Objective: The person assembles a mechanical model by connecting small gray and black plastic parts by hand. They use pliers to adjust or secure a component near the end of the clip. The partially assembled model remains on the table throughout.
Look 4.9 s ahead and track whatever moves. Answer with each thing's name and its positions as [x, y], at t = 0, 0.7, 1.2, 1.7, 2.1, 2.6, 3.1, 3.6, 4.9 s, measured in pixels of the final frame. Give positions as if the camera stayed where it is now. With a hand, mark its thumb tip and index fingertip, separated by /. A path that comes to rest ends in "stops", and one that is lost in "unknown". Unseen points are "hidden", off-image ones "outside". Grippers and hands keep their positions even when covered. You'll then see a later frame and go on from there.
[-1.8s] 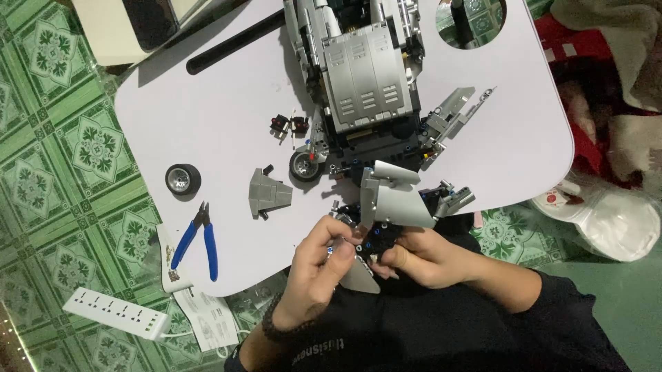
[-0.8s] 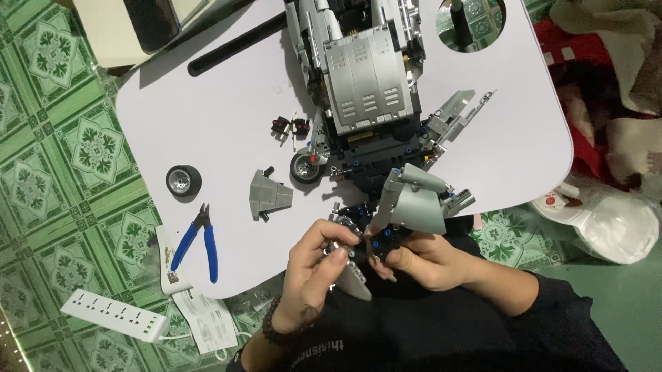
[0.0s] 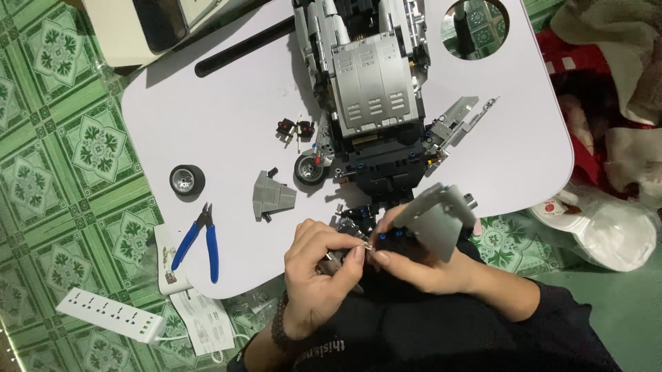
large silver panel assembly with black frame: [426, 223] [426, 214] [424, 233] [423, 229] [422, 251] [436, 207] [417, 234] [423, 214] [427, 214]
small silver panel assembly: [333, 263] [337, 271] [335, 258] [337, 259] [350, 273] [277, 247] [325, 261] [333, 268] [323, 258]
tiny cream connector pin: [368, 247] [372, 260] [364, 238] [364, 242] [365, 242] [366, 241] [353, 239] [363, 255] [359, 241]
left hand: [361, 246]/[361, 247] [364, 262]/[368, 249] [362, 242]/[356, 239] [360, 245]/[358, 250] [367, 247]/[368, 252] [297, 230]/[287, 229] [348, 240]/[347, 244] [358, 255]/[362, 255] [354, 244]/[350, 239]
right hand: [378, 255]/[379, 232] [378, 251]/[384, 231] [377, 242]/[382, 217] [371, 244]/[369, 225] [380, 255]/[374, 248] [371, 233]/[379, 223] [364, 238]/[371, 233] [365, 247]/[379, 232] [367, 236]/[378, 215]

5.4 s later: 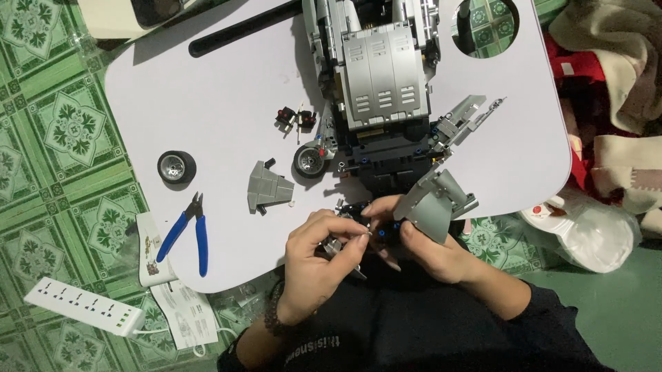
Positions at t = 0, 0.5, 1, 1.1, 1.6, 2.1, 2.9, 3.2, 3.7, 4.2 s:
large silver panel assembly with black frame: [427, 208] [424, 209] [423, 212] [421, 212] [413, 213] [420, 246] [416, 199] [415, 197] [410, 198] [407, 204]
small silver panel assembly: [335, 250] [338, 252] [338, 257] [337, 255] [342, 260] [345, 265] [343, 253] [342, 251] [341, 253] [338, 256]
left hand: [363, 235]/[364, 232] [364, 237]/[366, 236] [362, 241]/[364, 240] [360, 241]/[364, 237] [364, 241]/[366, 236] [371, 250]/[371, 242] [366, 240]/[370, 237] [364, 236]/[368, 231] [365, 239]/[368, 238] [359, 237]/[361, 241]
right hand: [403, 226]/[369, 214] [392, 239]/[372, 223] [382, 251]/[370, 212] [379, 251]/[367, 222] [377, 256]/[372, 221] [387, 262]/[376, 233] [380, 241]/[378, 210] [379, 242]/[376, 209] [379, 241]/[372, 210] [379, 252]/[369, 224]

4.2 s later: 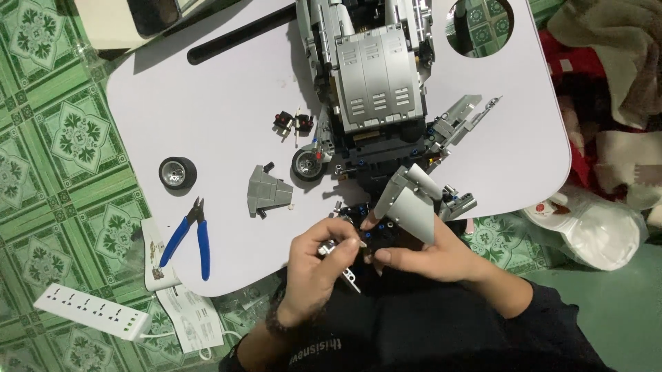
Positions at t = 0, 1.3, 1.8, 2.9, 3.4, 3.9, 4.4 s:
small silver panel assembly: [335, 258] [309, 251] [307, 254] [353, 264] [356, 262] [363, 263] [362, 262]
tiny cream connector pin: [363, 244] [372, 254] [370, 256] [367, 246] stops
left hand: [355, 239]/[358, 243] [369, 265]/[368, 259] [366, 273]/[369, 261] [348, 255]/[357, 237] [350, 256]/[354, 243] [357, 258]/[362, 248] [357, 256]/[360, 247]

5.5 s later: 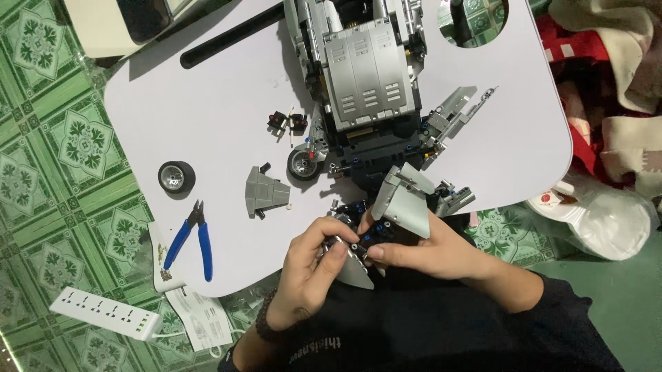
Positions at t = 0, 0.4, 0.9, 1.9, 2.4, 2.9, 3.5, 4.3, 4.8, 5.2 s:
large silver panel assembly with black frame: [399, 205] [397, 203] [393, 203] [388, 197] [416, 175] [376, 203] [387, 213] [407, 213] [385, 208] [388, 210]
small silver panel assembly: [350, 266] [347, 259] [350, 263] [364, 262] [278, 260] [324, 270] [300, 260] [326, 285] [286, 292] [312, 286]
tiny cream connector pin: hidden hidden hidden [377, 257] hidden hidden hidden hidden hidden [339, 243]
left hand: [342, 244]/[355, 238] [356, 253]/[353, 238] [351, 252]/[354, 241] [355, 248]/[360, 243] [292, 244]/[298, 242] [349, 246]/[341, 238] [325, 251]/[324, 242] [330, 254]/[332, 241] [311, 261]/[310, 256] [333, 244]/[335, 239]
right hand: [371, 251]/[363, 230] [375, 247]/[361, 212] [375, 248]/[356, 214] [372, 240]/[358, 223] [393, 213]/[379, 187] [354, 244]/[342, 214] [353, 241]/[347, 214] [371, 245]/[369, 216] [363, 251]/[358, 205] [356, 254]/[354, 218]

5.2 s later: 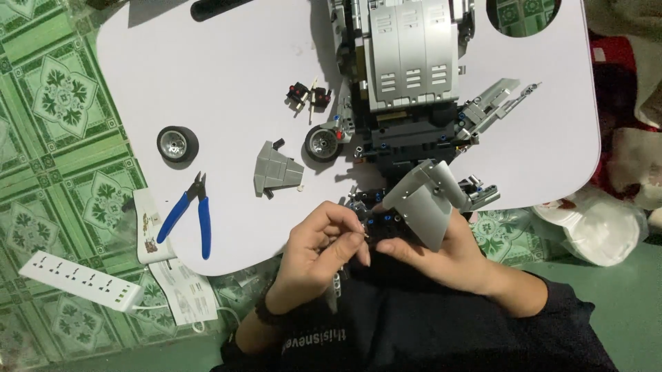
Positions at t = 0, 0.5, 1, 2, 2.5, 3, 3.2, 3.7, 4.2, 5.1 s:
large silver panel assembly with black frame: [420, 205] [424, 205] [412, 199] [408, 203] [415, 193] [426, 206] [427, 209] [440, 197] [430, 195] [443, 187]
small silver panel assembly: [334, 279] [335, 277] [341, 274] [349, 263] [358, 253] [367, 246] [373, 244] [343, 239] [331, 219] [356, 227]
tiny cream connector pin: [365, 235] [370, 236] [374, 237] [379, 242] [380, 235] [384, 237] [385, 235] [389, 229] [386, 228] [392, 219]
left hand: [360, 235]/[360, 230] [366, 229]/[368, 232] [369, 234]/[372, 234] [379, 252]/[376, 223] [363, 261]/[341, 233] [382, 264]/[351, 228] [383, 255]/[367, 230] [323, 220]/[323, 207] [320, 199]/[339, 190] [354, 238]/[359, 205]
right hand: [381, 248]/[381, 209] [388, 245]/[386, 209] [393, 245]/[417, 242] [387, 243]/[394, 237] [388, 234]/[387, 212] [391, 239]/[391, 216] [390, 239]/[393, 216] [393, 227]/[396, 197] [390, 224]/[388, 194] [397, 219]/[405, 196]

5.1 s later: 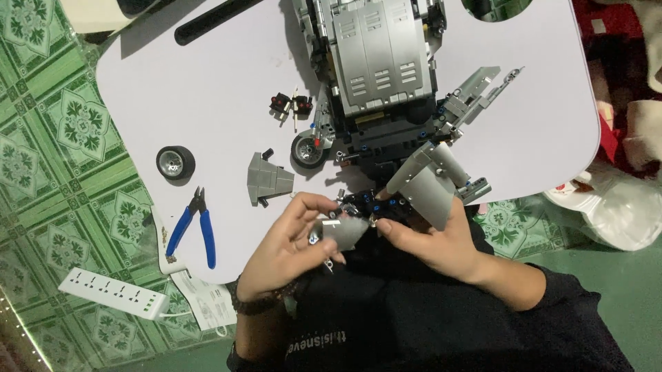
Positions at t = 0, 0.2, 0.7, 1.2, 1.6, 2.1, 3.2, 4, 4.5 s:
large silver panel assembly with black frame: [422, 187] [429, 185] [406, 195] [411, 197] [408, 203] [407, 213] [390, 199] [382, 192] [373, 194]
small silver panel assembly: [338, 232] [337, 232] [345, 248] [345, 251] [343, 250] [338, 248] [345, 258] [348, 257] [343, 256]
tiny cream connector pin: [373, 222] [376, 220] [366, 231] [368, 233] [369, 236] hidden hidden hidden hidden
left hand: [336, 244]/[340, 211] [319, 232]/[325, 193] [330, 237]/[342, 221] [349, 250]/[346, 234] [354, 256]/[348, 235] [357, 251]/[346, 238] [356, 246]/[350, 246] [356, 245]/[349, 242] [356, 248]/[350, 248]
right hand: [378, 222]/[385, 199] [384, 218]/[390, 196] [372, 231]/[371, 205] [375, 230]/[378, 205] [374, 236]/[375, 215] [372, 240]/[374, 213] [373, 249]/[360, 223] [374, 244]/[360, 221] [370, 245]/[357, 239]

